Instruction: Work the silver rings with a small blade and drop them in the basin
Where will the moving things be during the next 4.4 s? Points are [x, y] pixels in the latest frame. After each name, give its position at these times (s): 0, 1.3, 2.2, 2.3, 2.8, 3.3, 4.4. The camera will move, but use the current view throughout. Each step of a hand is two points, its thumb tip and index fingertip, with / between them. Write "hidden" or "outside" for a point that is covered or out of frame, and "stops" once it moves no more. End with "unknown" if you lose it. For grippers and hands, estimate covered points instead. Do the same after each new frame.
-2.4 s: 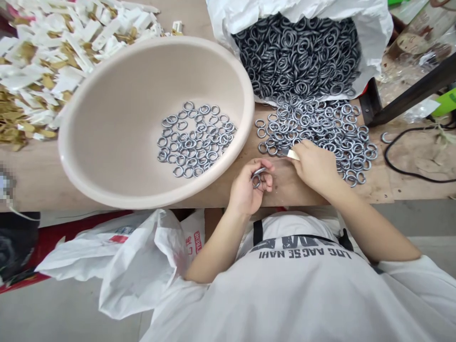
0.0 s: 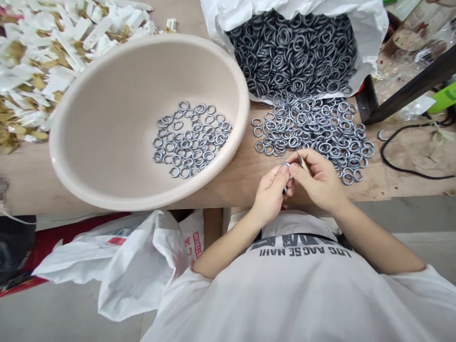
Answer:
small blade with pale handle: [302, 161] [285, 180] [306, 160] [305, 165] [297, 168] [286, 179] [279, 148]
bunch of silver rings: [285, 188] [272, 190] [263, 182] [277, 182] [277, 187] [277, 188] [246, 183]
silver ring: [286, 168] [276, 173] hidden hidden hidden hidden hidden
silver ring: hidden [296, 162] [291, 163] [284, 167] [281, 174] [282, 172] hidden
left hand: [290, 165]/[290, 183] [278, 166]/[276, 185] [263, 159]/[273, 172] [272, 157]/[282, 172] [279, 163]/[282, 181] [280, 163]/[281, 182] [244, 162]/[253, 165]
right hand: [287, 164]/[285, 163] [281, 187]/[296, 190] [293, 163]/[295, 168] [292, 166]/[292, 170] [285, 174]/[285, 167] [281, 181]/[295, 190] [274, 152]/[276, 154]

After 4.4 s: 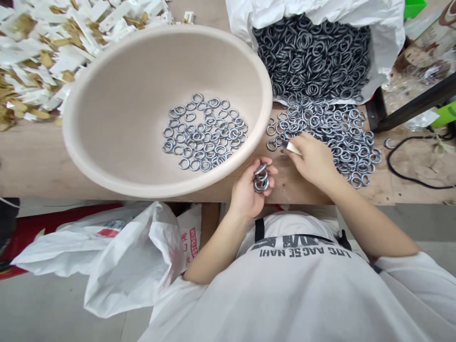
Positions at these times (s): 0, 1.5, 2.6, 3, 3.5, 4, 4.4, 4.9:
small blade with pale handle: [292, 147] [295, 165] [313, 172] [302, 176] [298, 182] [296, 161] [295, 149] [316, 165]
bunch of silver rings: [261, 179] [285, 198] [296, 192] [293, 194] [287, 198] [290, 213] [269, 186] [294, 192]
silver ring: hidden hidden [299, 171] [297, 172] [296, 176] [302, 196] hidden hidden
left hand: [262, 157]/[268, 162] [295, 172]/[289, 193] [299, 164]/[301, 181] [295, 163]/[296, 186] [296, 166]/[291, 193] [304, 182]/[296, 211] [271, 160]/[276, 174] [305, 163]/[303, 184]
right hand: [287, 151]/[288, 153] [296, 164]/[307, 180] [297, 175]/[300, 173] [301, 180]/[308, 190] [296, 186]/[310, 195] [306, 154]/[313, 168] [290, 152]/[292, 156] [305, 164]/[300, 169]

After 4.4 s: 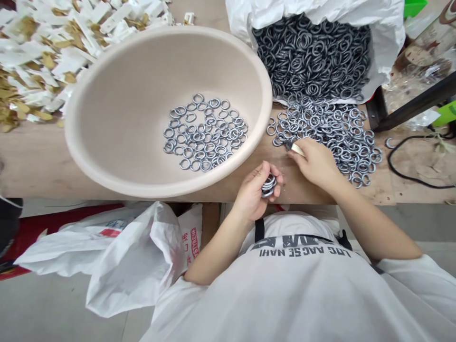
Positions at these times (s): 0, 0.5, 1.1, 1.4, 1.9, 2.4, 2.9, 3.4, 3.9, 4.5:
small blade with pale handle: [295, 148] [316, 165] [309, 176] [306, 174] [305, 151] [313, 168] [306, 172] [298, 181] [310, 151] [326, 143]
bunch of silver rings: [269, 185] [294, 192] [294, 188] [293, 192] [274, 182] [294, 190] [293, 188] [294, 190] [286, 193] [280, 176]
silver ring: hidden hidden hidden hidden hidden [301, 176] [294, 172] [296, 172] [291, 179] hidden
left hand: [271, 160]/[276, 174] [305, 163]/[303, 184] [303, 163]/[297, 179] [305, 169]/[300, 186] [278, 161]/[283, 167] [300, 159]/[300, 177] [294, 155]/[293, 180] [297, 156]/[292, 180] [291, 166]/[288, 186] [286, 148]/[284, 162]
right hand: [290, 152]/[292, 155] [305, 163]/[300, 169] [305, 181]/[313, 187] [305, 175]/[316, 185] [298, 155]/[302, 159] [303, 169]/[297, 171] [305, 176]/[301, 172] [295, 185]/[304, 191] [300, 150]/[304, 157] [313, 141]/[314, 149]

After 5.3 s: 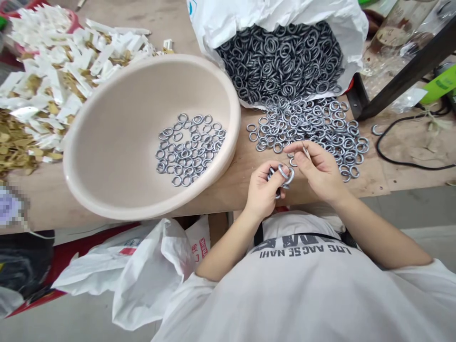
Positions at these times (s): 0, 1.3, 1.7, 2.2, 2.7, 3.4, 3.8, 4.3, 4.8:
small blade with pale handle: [306, 152] [293, 181] [292, 173] [304, 162] [306, 162] [298, 168] [303, 158] [292, 185] [297, 163]
silver ring: [286, 175] [284, 177] [285, 184] [285, 187] hidden hidden hidden hidden hidden
silver ring: hidden hidden hidden hidden [287, 165] [282, 172] [285, 182] [287, 180] hidden
left hand: [289, 168]/[287, 172] [286, 172]/[281, 177] [290, 184]/[287, 188] [293, 181]/[285, 186] [278, 163]/[281, 159] [283, 171]/[284, 174] [287, 178]/[289, 181] [287, 181]/[288, 187] unknown
right hand: [290, 157]/[285, 154] [288, 189]/[305, 189] [291, 175]/[311, 181] [288, 167]/[291, 176] [289, 163]/[296, 169] [279, 174]/[282, 169] [287, 169]/[291, 167] [289, 188]/[301, 191] [293, 167]/[298, 162]

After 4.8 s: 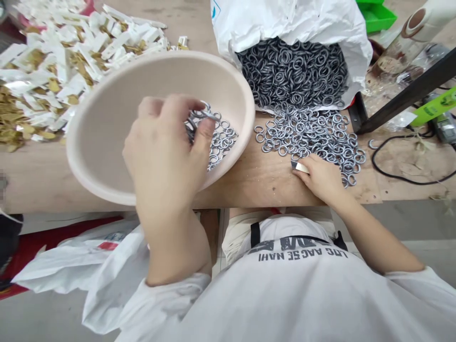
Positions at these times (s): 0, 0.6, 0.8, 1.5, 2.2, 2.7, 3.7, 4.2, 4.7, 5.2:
small blade with pale handle: [299, 167] [306, 169] [312, 163] [300, 162] [287, 174] [301, 172] [286, 154] [303, 164] [303, 167] [293, 177]
silver ring: hidden [290, 175] [297, 179] [296, 187] [279, 172] [292, 173] [273, 178] hidden hidden hidden
right hand: [295, 171]/[300, 167] [297, 170]/[295, 173] [300, 166]/[296, 170] [300, 167]/[308, 181] [284, 173]/[282, 173] [286, 179]/[288, 171] [283, 158]/[290, 156] [289, 160]/[291, 170] [292, 168]/[288, 164] [291, 185]/[301, 190]

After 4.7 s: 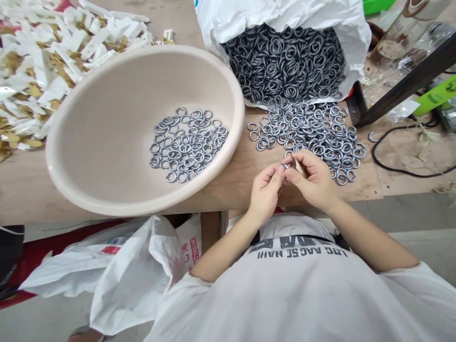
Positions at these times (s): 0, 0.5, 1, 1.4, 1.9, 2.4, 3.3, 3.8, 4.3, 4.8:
small blade with pale handle: [299, 166] [289, 177] [297, 153] [300, 156] [292, 167] [284, 179] [294, 170] [297, 165] [283, 179] [289, 172]
silver ring: [284, 168] [285, 172] [285, 184] hidden hidden hidden hidden hidden hidden hidden
silver ring: hidden [288, 156] [283, 159] [280, 161] [281, 173] [278, 173] hidden hidden hidden hidden
bunch of silver rings: hidden hidden [279, 194] [266, 178] [280, 184] [277, 187] [272, 182] [279, 187] [277, 190] [277, 193]
silver ring: hidden hidden hidden hidden hidden hidden [275, 167] [282, 175] [279, 171] [280, 181]
left hand: [285, 166]/[286, 179] [283, 166]/[285, 179] [284, 180]/[288, 190] [262, 160]/[273, 168] [277, 163]/[283, 179] [274, 161]/[279, 180] [268, 159]/[280, 168] [279, 162]/[283, 180] [275, 156]/[278, 178] [279, 170]/[282, 188]
right hand: [286, 167]/[283, 164] [286, 186]/[297, 189] [287, 157]/[294, 159] [284, 158]/[286, 163] [283, 173]/[283, 168] [281, 185]/[293, 191] [280, 173]/[279, 167] [283, 172]/[283, 168] [278, 184]/[290, 187] [292, 144]/[300, 152]

